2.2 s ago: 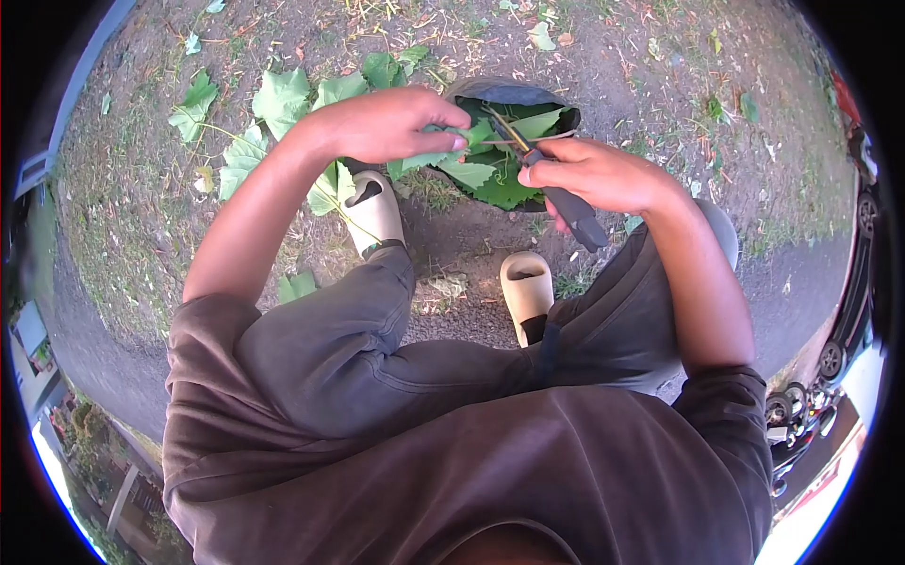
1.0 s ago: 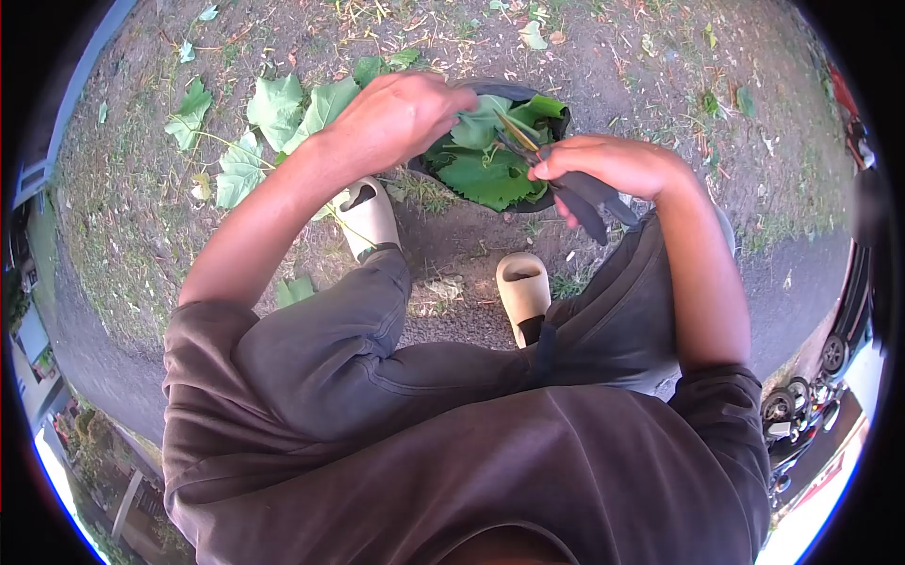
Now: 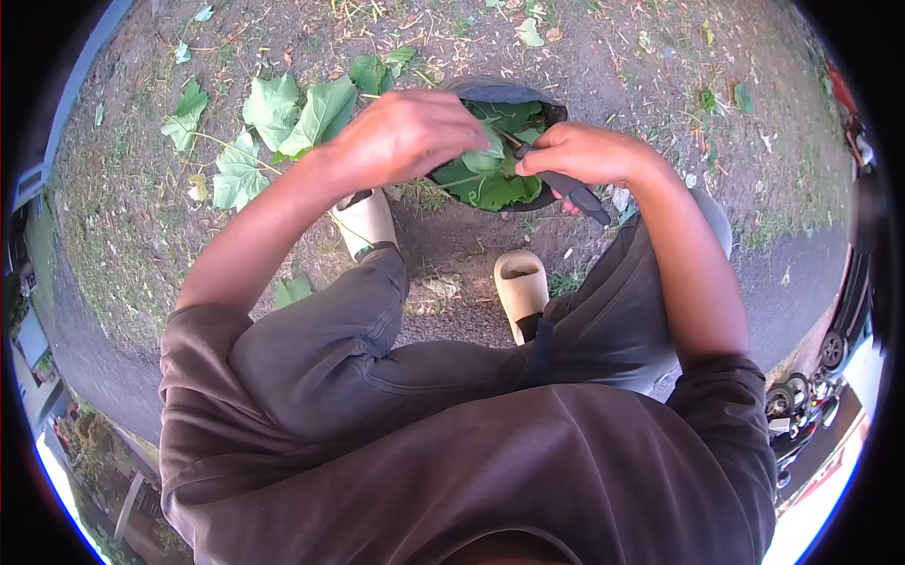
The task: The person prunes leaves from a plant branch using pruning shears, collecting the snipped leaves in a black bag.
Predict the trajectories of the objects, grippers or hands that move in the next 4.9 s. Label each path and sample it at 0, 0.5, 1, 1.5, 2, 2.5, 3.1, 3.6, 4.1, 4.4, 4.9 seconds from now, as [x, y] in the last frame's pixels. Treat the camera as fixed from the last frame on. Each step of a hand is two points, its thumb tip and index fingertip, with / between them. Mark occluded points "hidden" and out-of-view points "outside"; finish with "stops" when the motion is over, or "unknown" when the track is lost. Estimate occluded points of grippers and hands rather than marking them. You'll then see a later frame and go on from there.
pruning shears: [544, 169] [565, 153] [544, 192] [535, 181] [542, 170] [516, 179] [517, 173] [541, 170] [546, 167] [533, 170] [524, 165]
short leafy stem: [486, 150] [487, 154] [500, 140] [501, 135] [493, 134] [491, 134] [497, 125] [495, 132] [487, 133] [492, 127] [498, 126]
left hand: [455, 148]/[480, 142] [453, 169]/[473, 137] [461, 133]/[492, 106] [464, 173]/[471, 146] [461, 178]/[464, 168] [460, 174]/[461, 167] [467, 145]/[467, 140] [453, 152]/[455, 139] [479, 200]/[476, 183] [464, 168]/[472, 161] [467, 138]/[476, 132]
right hand: [522, 166]/[543, 181] [557, 170]/[584, 163] [544, 219]/[566, 198] [549, 211]/[560, 173] [562, 188]/[561, 155] [535, 206]/[531, 161] [535, 197]/[542, 181] [562, 200]/[554, 153] [572, 187]/[560, 154] [555, 187]/[541, 155] [548, 189]/[533, 150]

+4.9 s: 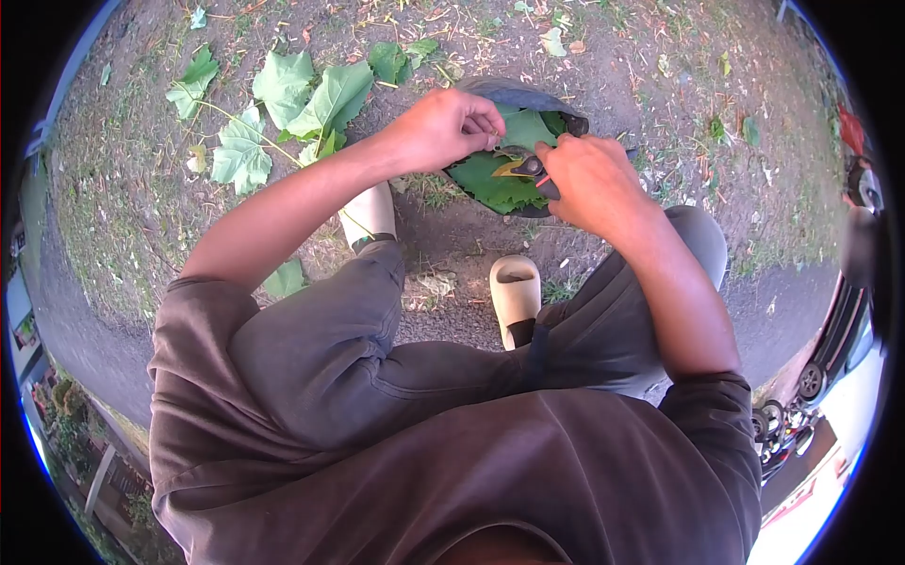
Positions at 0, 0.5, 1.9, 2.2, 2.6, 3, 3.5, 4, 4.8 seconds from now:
pruning shears: [542, 174] [546, 179] [591, 168] [589, 183] [561, 140] [490, 123] [466, 179] [495, 196] [498, 194]
short leafy stem: [516, 131] [513, 131] [512, 132] [493, 128] stops
long leafy vine branch: [274, 129] [274, 129] [274, 129] [274, 129] [274, 129] [267, 139] [268, 125] [331, 153] [339, 153]
left hand: [489, 141]/[498, 135] [478, 133]/[489, 125] [486, 138]/[486, 122] [406, 91]/[397, 87] [323, 146]/[335, 131] [312, 208]/[330, 176] [330, 94]/[319, 103] [414, 164]/[404, 164] [408, 178]/[422, 162]
right hand: [562, 201]/[551, 161] [562, 201]/[560, 172] [596, 202]/[609, 167] [592, 223]/[591, 174] [597, 144]/[503, 145] [566, 99]/[436, 124] [468, 191]/[443, 167] [475, 193]/[472, 187] [476, 190]/[475, 194]

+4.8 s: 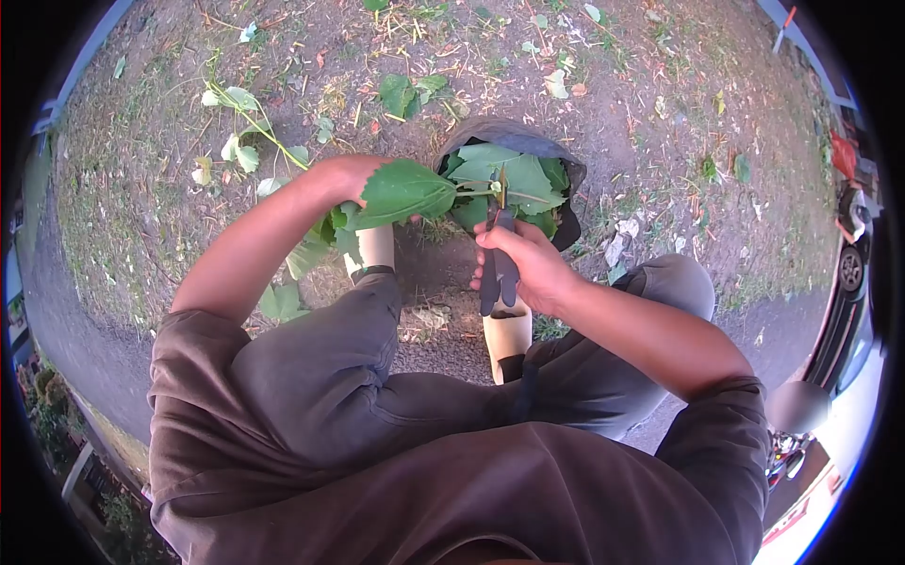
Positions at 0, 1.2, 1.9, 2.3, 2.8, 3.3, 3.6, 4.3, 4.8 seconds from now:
pruning shears: [501, 237] [488, 246] [506, 237] [497, 252] [498, 256] [498, 260] [511, 279] [575, 213] [534, 209]
long leafy vine branch: [353, 188] [358, 178] [361, 188] [368, 180] [370, 189] [368, 182] [363, 168] [391, 150] [399, 156]
left hand: [416, 216]/[428, 200] [425, 201]/[441, 179] [399, 191]/[397, 192] [408, 188]/[421, 186] [418, 202]/[424, 201] [435, 180]/[430, 183] [425, 160]/[409, 170] [450, 160]/[436, 153] [446, 181]/[428, 176]
right hand: [480, 232]/[478, 235] [473, 249]/[468, 244] [496, 217]/[486, 224] [478, 244]/[476, 232] [476, 241]/[475, 235] [477, 243]/[471, 245] [491, 263]/[496, 285] [580, 249]/[595, 207] [541, 240]/[559, 194]

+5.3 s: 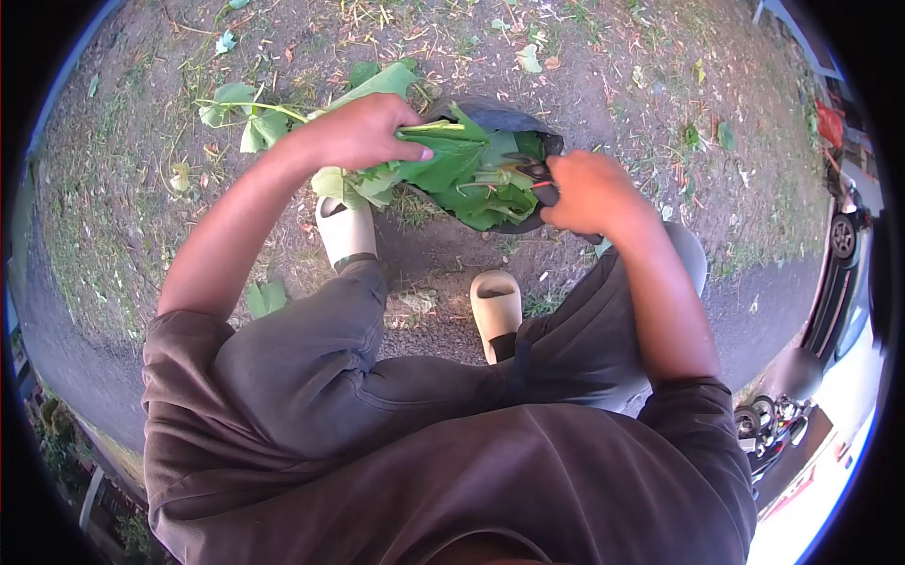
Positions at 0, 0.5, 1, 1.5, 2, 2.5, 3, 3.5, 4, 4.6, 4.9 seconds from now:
pruning shears: [543, 184] [597, 203] [588, 183] [530, 197] [550, 189] [521, 183] [532, 160] [524, 183] [556, 170] [541, 194] [546, 179]
long leafy vine branch: [356, 134] [365, 136] [349, 129] [352, 132] [364, 129] [367, 120] [365, 108] [365, 115] [365, 118] [352, 83] [301, 103]
left hand: [425, 159]/[405, 155] [450, 194]/[450, 152] [461, 176]/[451, 135] [440, 146]/[450, 139] [453, 163]/[448, 147] [451, 164]/[448, 143] [431, 151]/[432, 140] [440, 143]/[437, 138] [423, 150]/[432, 138] [357, 84]/[378, 80] [242, 87]/[259, 87]
right hand: [556, 209]/[565, 182] [611, 238]/[608, 212] [606, 217]/[603, 172] [549, 227]/[546, 170] [574, 220]/[569, 148] [547, 212]/[539, 163] [552, 187]/[538, 135] [537, 176]/[534, 159] [568, 189]/[570, 164] [564, 217]/[560, 182] [562, 210]/[558, 172]

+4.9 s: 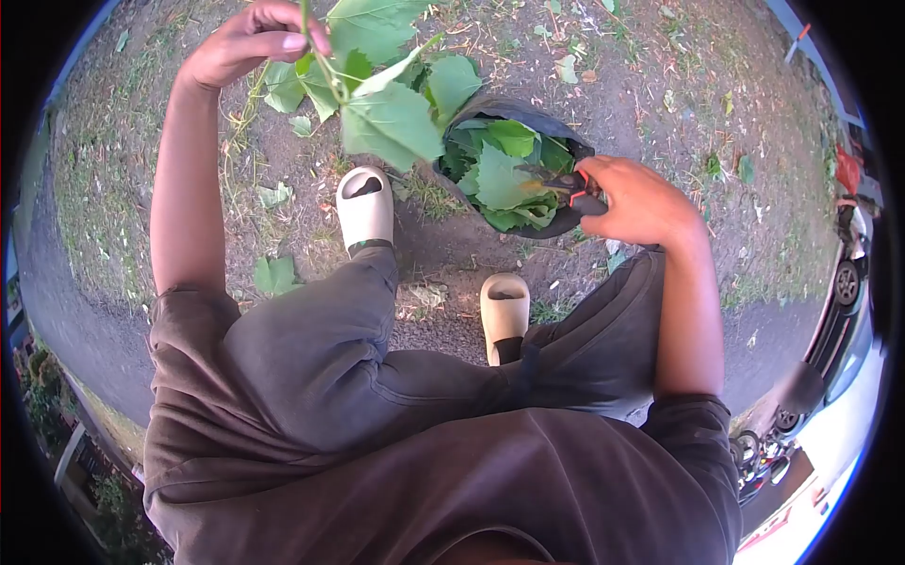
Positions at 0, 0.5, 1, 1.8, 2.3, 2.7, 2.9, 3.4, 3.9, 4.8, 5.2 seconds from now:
pruning shears: [578, 189] [549, 177] [589, 174] [596, 147] [589, 188] [598, 190] [616, 162] [576, 143] [585, 181] [629, 152] [564, 161]
long leafy vine branch: [346, 78] [323, 79] [396, 54] [495, 81] [470, 98] [447, 77] [436, 72] [451, 80] [444, 125] [426, 83] [461, 75]
left hand: [289, 52]/[305, 55] [355, 60]/[350, 58] [415, 57]/[426, 56] [534, 113]/[570, 100] [511, 141]/[532, 134] [489, 117]/[510, 107] [486, 101]/[496, 91] [493, 104]/[485, 101] [405, 135]/[399, 117] [382, 66]/[359, 60] [425, 61]/[417, 42]
right hand: [590, 222]/[590, 183] [553, 203]/[574, 171] [593, 206]/[598, 166] [607, 175]/[630, 105] [606, 220]/[614, 185] [618, 219]/[622, 189] [626, 198]/[629, 151] [590, 171]/[600, 113] [611, 207]/[608, 162] [640, 186]/[647, 145] [581, 191]/[588, 154]

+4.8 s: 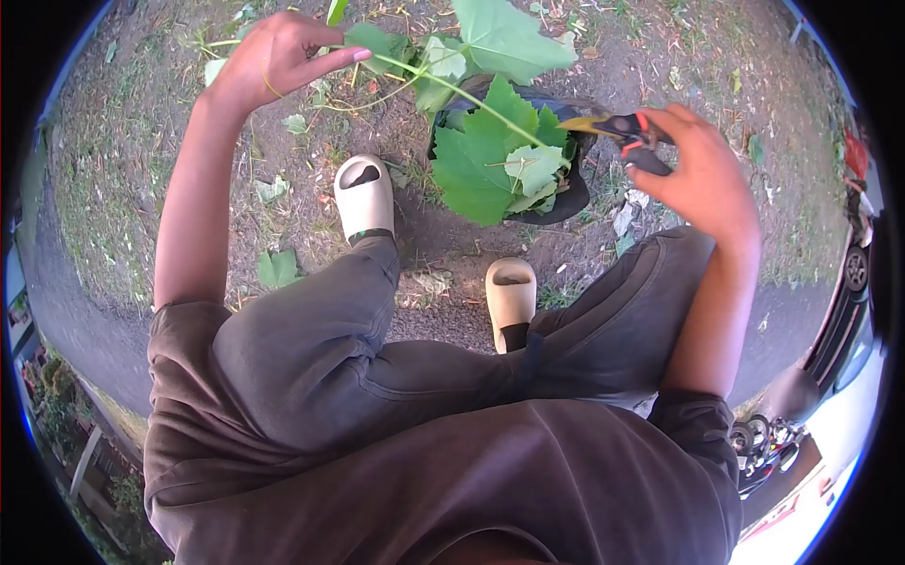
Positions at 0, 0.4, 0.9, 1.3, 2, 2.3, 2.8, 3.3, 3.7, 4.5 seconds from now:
pruning shears: [632, 131] [563, 143] [554, 146] [556, 147] [495, 181] [457, 155] [519, 239] [566, 156] [569, 153] [573, 165]
long leafy vine branch: [410, 68] [442, 56] [444, 54] [439, 55] hidden [172, 65] [324, 60] [399, 132] [409, 118] [461, 136]
left hand: [361, 54]/[338, 50] [401, 46]/[392, 26] [406, 44]/[393, 17] [408, 50]/[390, 26] unknown
right hand: [646, 169]/[652, 125] [582, 175]/[589, 134] [572, 175]/[580, 133] [575, 174]/[580, 141] [522, 207]/[526, 172] [478, 210]/[500, 172] [476, 322]/[540, 235] [566, 191]/[597, 122] [568, 190]/[574, 112] [582, 201]/[591, 129]

